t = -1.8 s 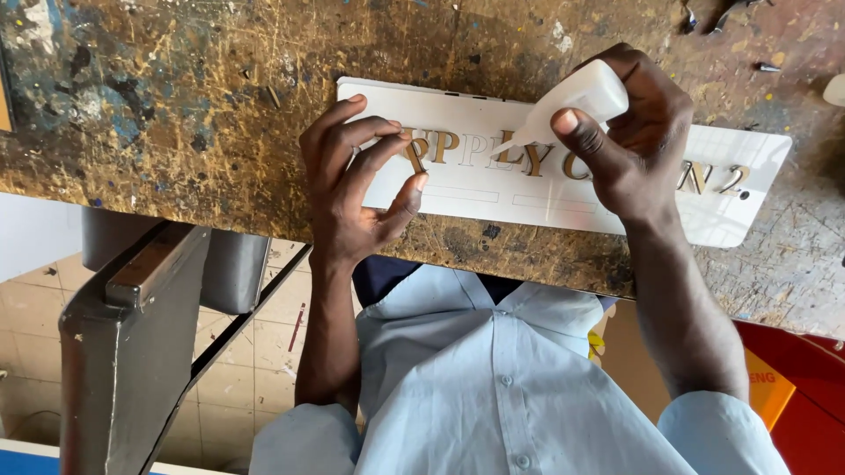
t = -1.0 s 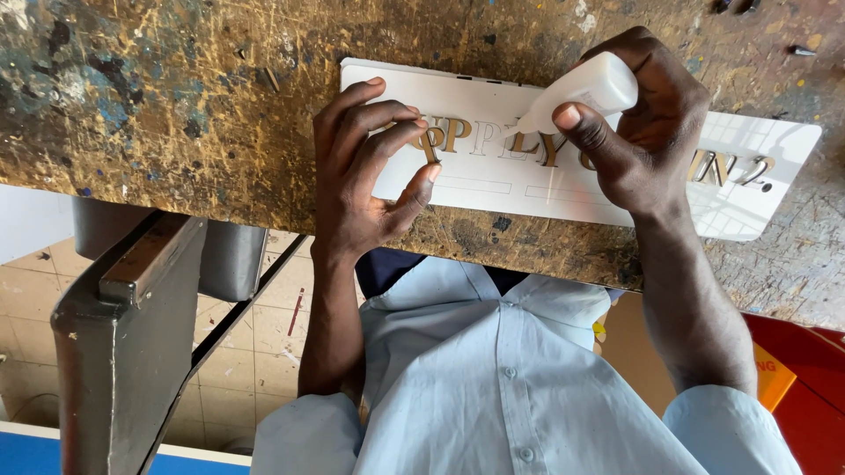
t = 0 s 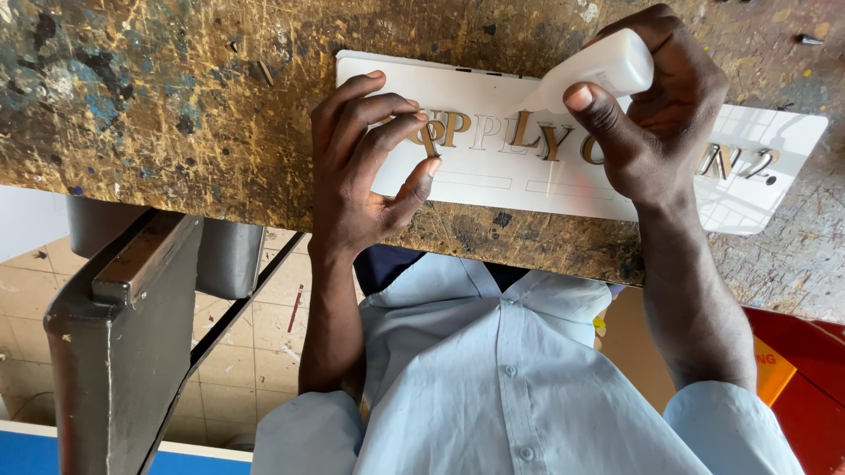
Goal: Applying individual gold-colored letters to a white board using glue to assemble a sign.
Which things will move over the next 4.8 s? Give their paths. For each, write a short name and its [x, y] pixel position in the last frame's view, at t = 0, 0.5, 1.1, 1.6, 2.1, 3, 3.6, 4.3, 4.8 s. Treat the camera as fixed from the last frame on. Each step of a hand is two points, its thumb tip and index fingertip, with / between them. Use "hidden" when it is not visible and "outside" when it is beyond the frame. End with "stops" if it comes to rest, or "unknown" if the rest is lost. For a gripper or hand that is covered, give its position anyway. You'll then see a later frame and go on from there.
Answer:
white glue bottle: [597, 71] [600, 69] [608, 64] [611, 67] [617, 62] [678, 24] [618, 18] stops
gold letter P: [430, 137] [430, 137] [432, 136] [431, 135] [430, 135] [438, 142] [480, 144] [499, 138] [495, 138]
left hand: [434, 156]/[423, 124] [435, 155]/[424, 123] [434, 156]/[423, 124] [435, 155]/[424, 123] [435, 155]/[424, 123] [443, 162]/[430, 131] [475, 158]/[471, 129] [495, 149]/[490, 127] [488, 151]/[491, 128]
right hand: [574, 89]/[602, 60] [576, 89]/[607, 58] [586, 86]/[614, 53] [589, 86]/[618, 53] [594, 78]/[619, 47] [662, 41]/outside [709, 35]/outside [512, 135]/[510, 117] [502, 134]/[503, 118]

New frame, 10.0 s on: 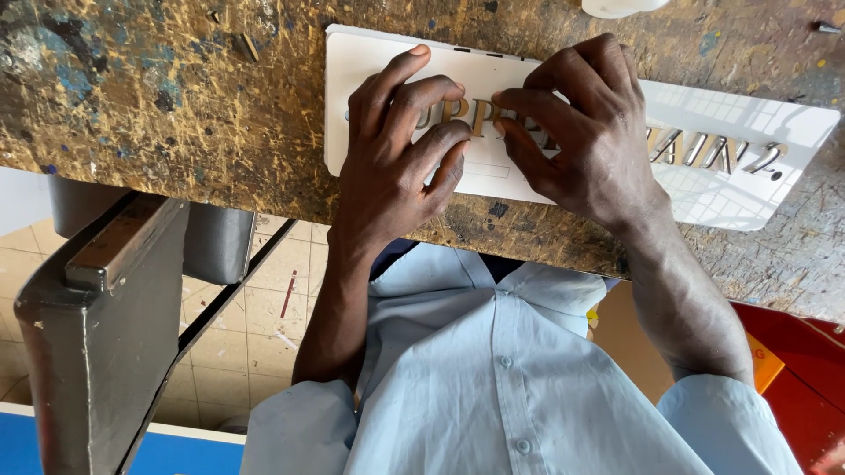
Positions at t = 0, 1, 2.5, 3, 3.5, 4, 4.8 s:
white glue bottle: [622, 7] [622, 7] [706, 18] [695, 42] [636, 66] [630, 68] [635, 62]
gold letter L: hidden hidden [523, 104] [462, 123] [472, 123] stops
left hand: [455, 131]/[457, 140] [455, 128]/[458, 140] [524, 124]/[514, 89] [466, 144]/[447, 102] [478, 142]/[461, 103] stops
right hand: [502, 107]/[497, 100] [500, 105]/[497, 100] [665, 14]/outside [690, 44]/[685, 39] [613, 79]/[633, 61] [603, 80]/[627, 64] [610, 78]/[632, 57]

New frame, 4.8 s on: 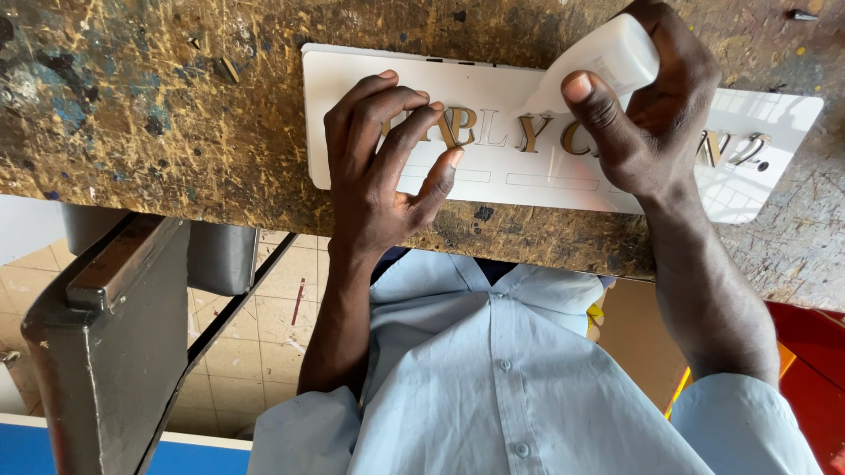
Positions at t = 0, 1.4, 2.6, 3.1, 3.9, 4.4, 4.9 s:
white glue bottle: [601, 65] [607, 67] [704, 22] [657, 23] [582, 25] stops
gold letter L: [452, 132] [451, 132] [472, 141] [489, 141] [491, 136] stops
left hand: [452, 146]/[439, 114] [454, 147]/[440, 113] [474, 154]/[462, 116] [484, 150]/[486, 120] [491, 143]/[478, 118] [495, 143]/[486, 120] [475, 143]/[485, 115]
right hand: [576, 82]/[601, 58] [585, 83]/[605, 56] [640, 20]/outside unknown

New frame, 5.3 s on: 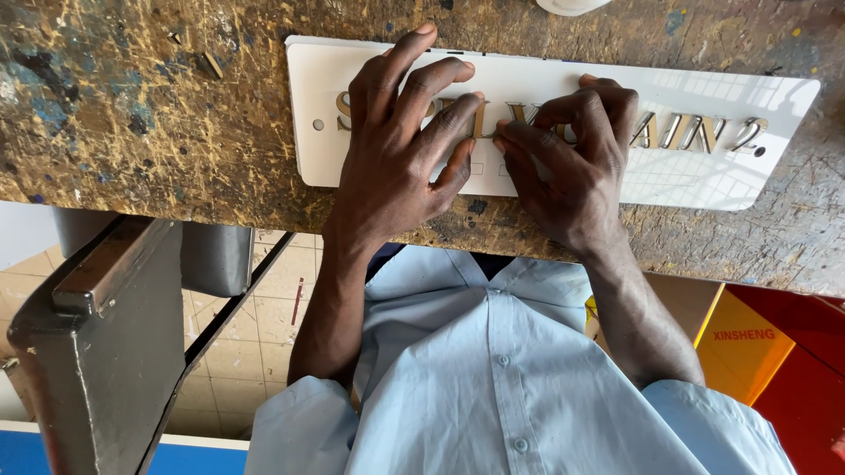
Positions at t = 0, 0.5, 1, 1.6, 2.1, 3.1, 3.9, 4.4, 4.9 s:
white glue bottle: [570, 5] [570, 5] [570, 5] [570, 5] [570, 5] [570, 5] [570, 5] outside [694, 2]
gold letter Y: [524, 112] [524, 112] [524, 112] [524, 112] [524, 112] [524, 112] [524, 112] [527, 115] [494, 113]
left hand: [465, 126]/[472, 105] [465, 127]/[472, 108] [466, 129]/[472, 108] [466, 128]/[472, 108] [464, 129]/[470, 108] [466, 131]/[471, 105] [478, 138]/[491, 114] [523, 135]/[513, 98] [494, 135]/[472, 98]

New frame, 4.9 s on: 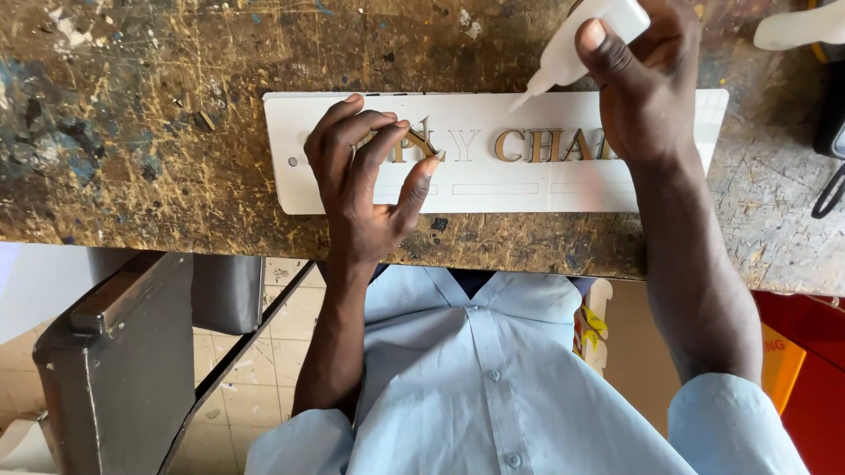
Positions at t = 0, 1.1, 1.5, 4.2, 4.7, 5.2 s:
white glue bottle: [588, 40] [546, 72] [548, 75] hidden hidden [539, 41]
gold letter Y: [421, 140] [426, 139] [424, 139] [430, 140] [459, 151] [457, 157]
left hand: [428, 158]/[404, 130] [432, 156]/[408, 129] [431, 157]/[409, 129] [435, 157]/[418, 129] [458, 163]/[448, 139] [458, 170]/[446, 143]
right hand: [579, 33]/[586, 42] [521, 85]/[541, 54] [524, 87]/[552, 66] unknown

